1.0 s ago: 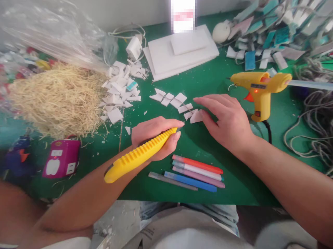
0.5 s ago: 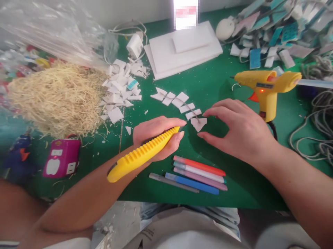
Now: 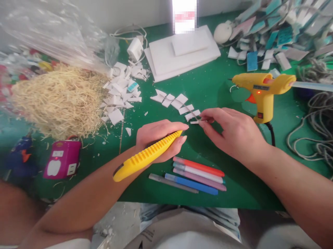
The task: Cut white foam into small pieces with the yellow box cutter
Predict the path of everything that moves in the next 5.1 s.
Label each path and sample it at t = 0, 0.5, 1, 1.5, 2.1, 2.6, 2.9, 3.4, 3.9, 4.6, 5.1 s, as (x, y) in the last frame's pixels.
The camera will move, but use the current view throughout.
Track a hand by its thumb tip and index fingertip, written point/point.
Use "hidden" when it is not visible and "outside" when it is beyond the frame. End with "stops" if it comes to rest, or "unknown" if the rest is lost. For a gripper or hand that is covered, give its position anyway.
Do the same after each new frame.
yellow box cutter: (149, 154) (155, 149) (152, 153) (165, 155) (165, 155) (165, 157) (165, 158) (164, 160) (165, 160) (159, 166) (162, 160)
fishbone-shaped chain of white foam pieces: (180, 102) (180, 105) (182, 107) (183, 108) stops
left hand: (184, 134)/(190, 132) (189, 135)/(190, 127) (186, 132)/(194, 129) (187, 139)/(197, 125) (187, 140)/(204, 134) (185, 141)/(203, 136) (187, 145)/(201, 135) (182, 145)/(194, 136) (184, 146)/(195, 137) (181, 143)/(196, 137) (192, 143)/(195, 131)
right hand: (202, 122)/(199, 120) (205, 124)/(195, 117) (196, 127)/(192, 119) (197, 126)/(193, 124) (198, 125)/(192, 123) (198, 127)/(191, 123) (199, 127)/(192, 124) (198, 128)/(193, 127) (198, 127)/(193, 127) (199, 126)/(194, 125) (197, 125)/(196, 124)

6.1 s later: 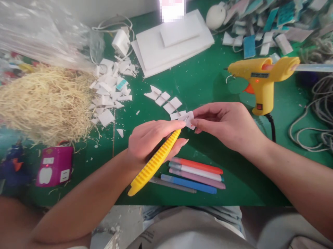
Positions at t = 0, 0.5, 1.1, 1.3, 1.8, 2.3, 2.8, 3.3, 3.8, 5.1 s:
yellow box cutter: (156, 160) (157, 161) (157, 160) (160, 162) (165, 164) (159, 163) (142, 182) (159, 166) (162, 165) (172, 167)
left hand: (184, 139)/(190, 129) (186, 139)/(190, 128) (187, 135)/(189, 128) (187, 137)/(192, 132) (178, 140)/(192, 134) (177, 143)/(193, 135) (175, 146)/(189, 142) (186, 142)/(191, 132) stops
right hand: (186, 123)/(188, 122) (187, 123)/(188, 122) (190, 123)/(187, 125) (191, 121)/(188, 122) (192, 117)/(186, 117) (192, 118)/(185, 118) (190, 121)/(187, 119) (188, 123)/(182, 112) (188, 123)/(184, 115) (189, 123)/(183, 117)

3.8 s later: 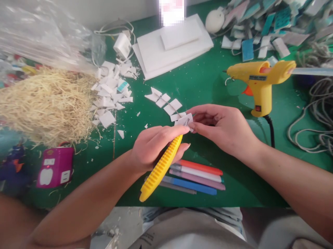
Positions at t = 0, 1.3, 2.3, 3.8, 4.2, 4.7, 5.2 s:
yellow box cutter: (162, 166) (172, 168) (160, 172) (163, 169) stops
left hand: (186, 143)/(191, 135) (187, 144)/(193, 135) (180, 148)/(197, 135) (179, 147)/(198, 135) (179, 144)/(199, 132) (180, 146)/(196, 134) (180, 148)/(196, 135)

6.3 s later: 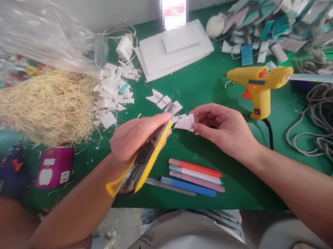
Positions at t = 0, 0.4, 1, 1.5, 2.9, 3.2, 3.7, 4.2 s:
yellow box cutter: (147, 155) (149, 143) (174, 180) (180, 168) (177, 159) stops
left hand: (167, 133)/(179, 117) (160, 126)/(171, 111) (185, 166)/(196, 158) (187, 166)/(200, 156) (174, 128)/(182, 125) (175, 129)/(179, 131) stops
right hand: (191, 128)/(191, 119) (191, 126)/(190, 122) (188, 122)/(195, 119) (188, 122)/(197, 121) (193, 129)/(191, 130) (192, 130)/(189, 133) (193, 129)/(190, 130) (205, 115)/(197, 104)

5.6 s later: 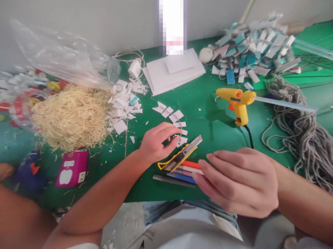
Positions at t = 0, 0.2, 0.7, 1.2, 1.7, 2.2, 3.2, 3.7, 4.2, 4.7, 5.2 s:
strand of grey string: hidden hidden hidden hidden (275, 143) (278, 157) (297, 165) hidden (98, 185) (72, 183) (106, 160)
left hand: (176, 134)/(182, 133) (176, 134)/(181, 132) (170, 131)/(178, 125) (171, 133)/(179, 131) (208, 156)/(215, 148) (293, 147)/(271, 160) (305, 181)/(300, 184) unknown
right hand: (199, 178)/(199, 190) (196, 179)/(194, 177) (246, 155)/(250, 160) (267, 148)/(276, 150) (262, 162)/(259, 159) (272, 169)/(267, 170) (267, 120)/(281, 102) (270, 120)/(278, 105) (234, 172)/(228, 168) (108, 202)/(112, 190) (148, 173)/(160, 182)

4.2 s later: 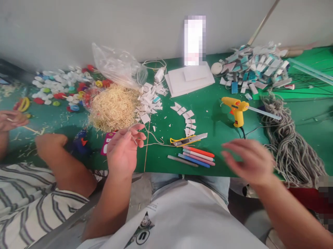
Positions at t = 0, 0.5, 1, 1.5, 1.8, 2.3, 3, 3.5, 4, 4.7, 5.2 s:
strand of grey string: (153, 141) (145, 137) (153, 132) (159, 135) (164, 136) (162, 132) (163, 133) (164, 133) (165, 134) (166, 135) (161, 140)
left hand: (135, 131)/(137, 134) (131, 139)/(140, 143) (129, 117)/(130, 120) (138, 122)/(134, 116) (144, 136)/(146, 124) (138, 121)/(137, 119) (135, 122)/(134, 116) (136, 120)/(135, 114) (139, 126)/(134, 128) (140, 119)/(141, 118) (141, 119)/(149, 122)
right hand: (225, 150)/(221, 148) (150, 156)/(149, 153) (176, 141)/(178, 151) (186, 141)/(192, 149) (194, 136)/(197, 144) (197, 135)/(202, 144) (197, 138)/(202, 146) (198, 139)/(203, 147) (204, 136)/(207, 144) (204, 138)/(207, 146) (201, 142)/(205, 148)

